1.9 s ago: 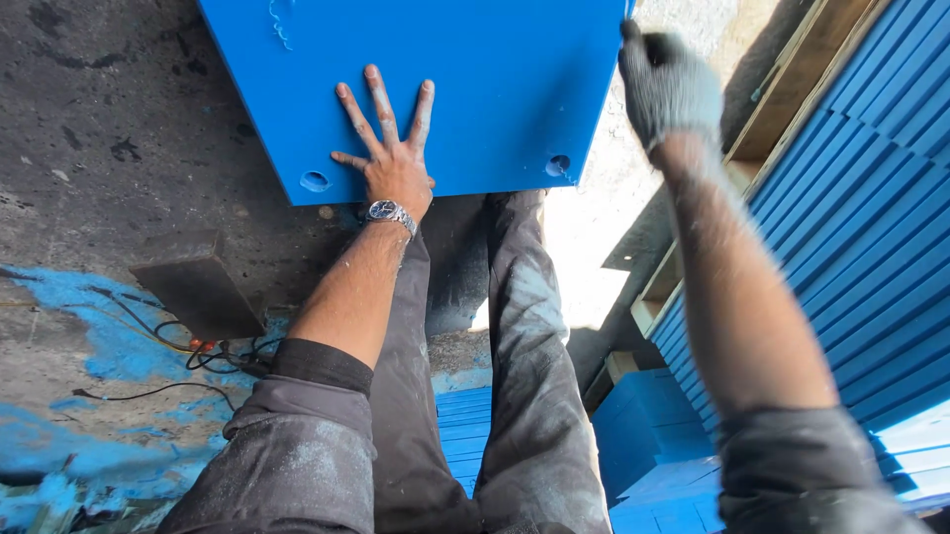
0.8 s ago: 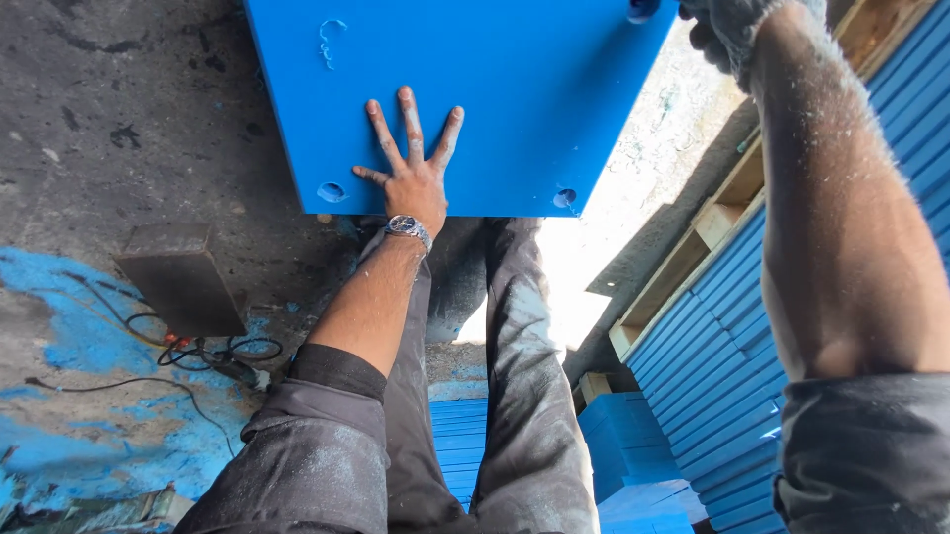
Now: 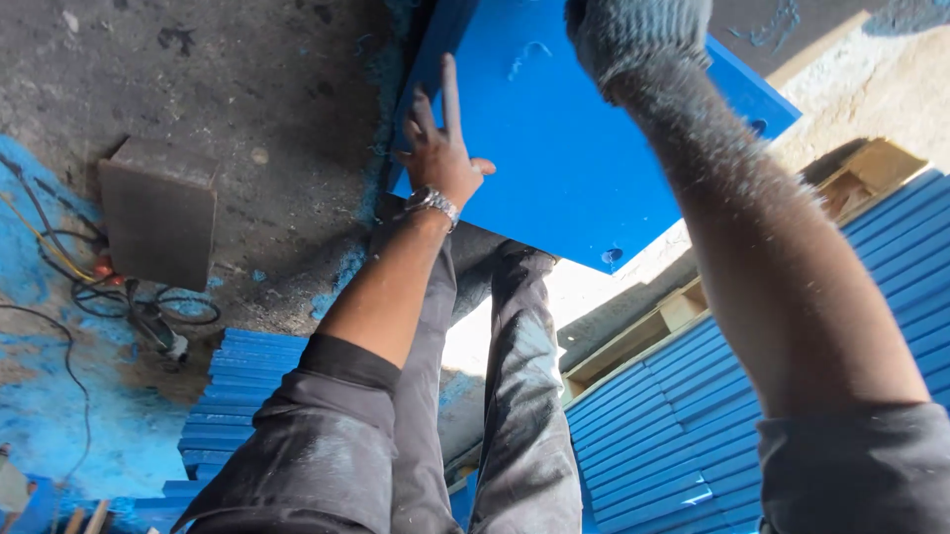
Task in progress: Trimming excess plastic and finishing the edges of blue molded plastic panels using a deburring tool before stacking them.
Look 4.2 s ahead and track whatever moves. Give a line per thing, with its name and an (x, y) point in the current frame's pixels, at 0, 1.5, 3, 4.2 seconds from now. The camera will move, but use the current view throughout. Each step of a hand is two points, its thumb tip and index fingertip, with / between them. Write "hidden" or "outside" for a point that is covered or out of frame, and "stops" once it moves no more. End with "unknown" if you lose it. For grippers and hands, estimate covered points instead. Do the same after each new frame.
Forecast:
deburring tool: hidden outside (445, 196) (424, 194)
blue plastic panel with four holes: (579, 104) (553, 113) (546, 113) (538, 148)
left hand: (491, 162)/(445, 64) (493, 163)/(444, 70) (453, 220)/(387, 164) (467, 206)/(396, 173)
right hand: (558, 28)/(569, 20) outside (446, 212)/(465, 201) (431, 192)/(435, 206)

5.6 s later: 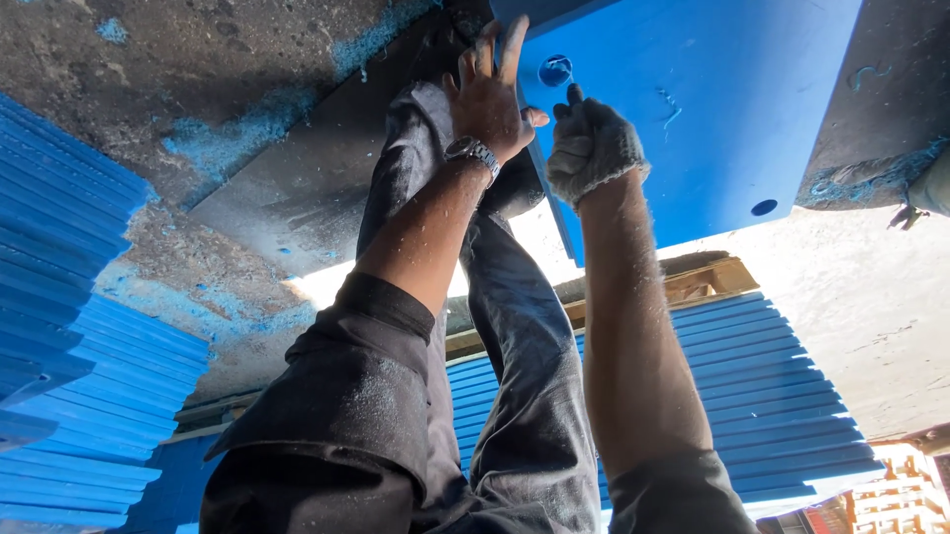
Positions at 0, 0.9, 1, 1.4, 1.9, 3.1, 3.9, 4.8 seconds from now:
deburring tool: (574, 95) (563, 102) (557, 104) (583, 164) (615, 269) (616, 316) outside outside
blue plastic panel with four holes: (686, 107) (685, 106) (686, 107) (699, 115) (711, 142) (651, 162) (718, 512) (710, 533)
left hand: (537, 109)/(516, 16) (543, 111)/(520, 15) (546, 114)/(524, 16) (553, 106)/(527, 23) (568, 72)/(579, 56) (574, 28)/(518, 25) (793, 473)/(771, 454) (745, 522)/(761, 496)
right hand: (590, 95)/(564, 102) (561, 95)/(553, 141) (557, 99)/(546, 137) (582, 173)/(561, 179) (594, 260)/(588, 268) (614, 303)/(610, 306) outside outside

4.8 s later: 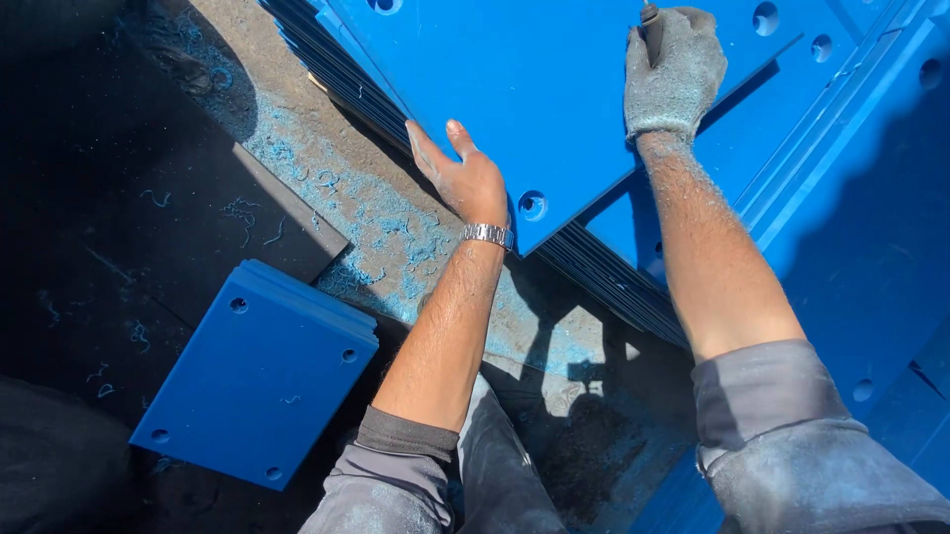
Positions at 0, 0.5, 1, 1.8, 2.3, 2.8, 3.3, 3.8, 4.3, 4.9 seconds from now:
deburring tool: (650, 18) (725, 117) (732, 66) (693, 117) (675, 116) (338, 396) (342, 348) (336, 337) (332, 361) (304, 335)
blue plastic panel with four holes: (557, 67) (588, 23) outside (584, 8) outside hidden hidden hidden hidden hidden
left hand: (450, 123)/(405, 123) (508, 160)/(430, 144) (515, 155)/(440, 150) (376, 27)/outside (523, 256)/(483, 222) (343, 430)/(339, 429) (309, 417)/(258, 405) (312, 414)/(256, 404) (312, 414)/(257, 404) (294, 400)/(231, 395)
right hand: (635, 33)/(659, 6) (706, 147)/(716, 104) (750, 71)/(746, 43) (680, 113)/(674, 114) (658, 128)/(657, 149) (336, 399)/(344, 382) (345, 358)/(351, 347) (335, 343)/(345, 337) (330, 360)/(336, 366) (295, 334)/(315, 337)

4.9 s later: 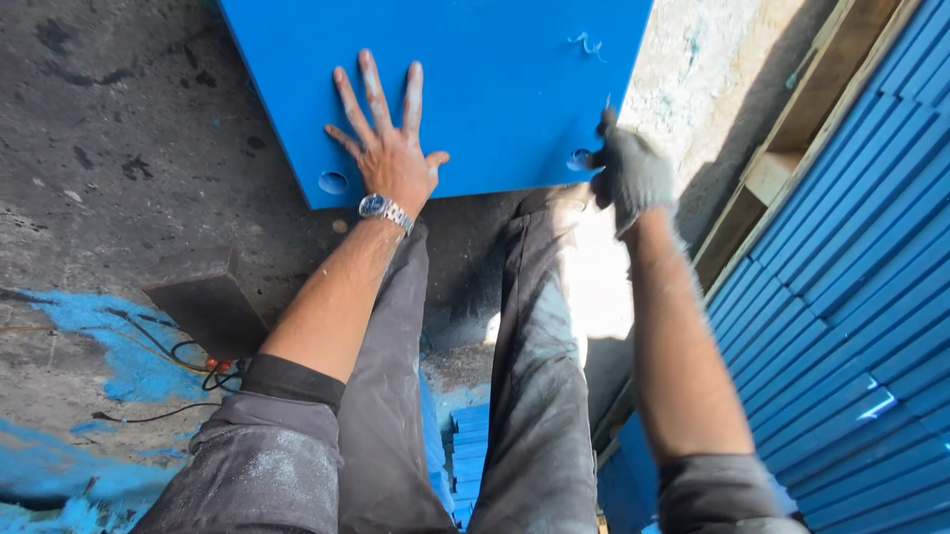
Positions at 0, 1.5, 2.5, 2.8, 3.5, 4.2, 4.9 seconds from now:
deburring tool: (607, 119) outside outside outside (317, 146) (342, 189) (322, 183)
blue plastic panel with four holes: (442, 67) (439, 40) (347, 56) (337, 51) (333, 51) (341, 106) (348, 104)
left hand: (452, 156)/(419, 66) (454, 117)/outside (368, 137)/(242, 75) (368, 135)/(244, 73) (364, 192)/(264, 161) (376, 198)/(276, 190) (374, 197)/(281, 190)
right hand: (615, 111)/(602, 133) outside outside outside (318, 153)/(334, 148) (334, 196)/(366, 190) (336, 159)/(313, 178)

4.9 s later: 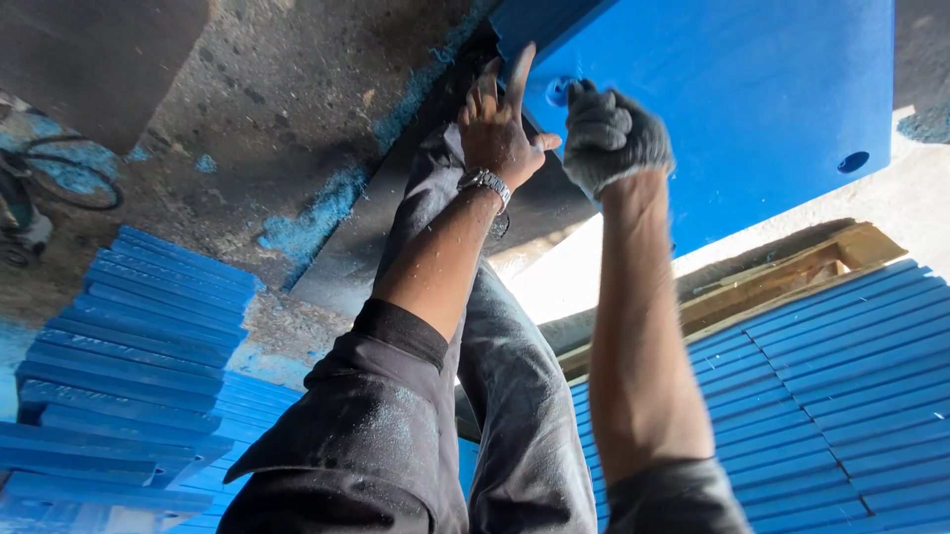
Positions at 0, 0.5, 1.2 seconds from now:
deburring tool: (574, 92) (653, 269) (686, 336)
blue plastic panel with four holes: (712, 82) (730, 124) (668, 163)
left hand: (553, 141)/(525, 50) (560, 95)/(545, 44) (548, 40)/(519, 50)
right hand: (609, 91)/(592, 84) (655, 254)/(648, 264) (673, 328)/(661, 325)

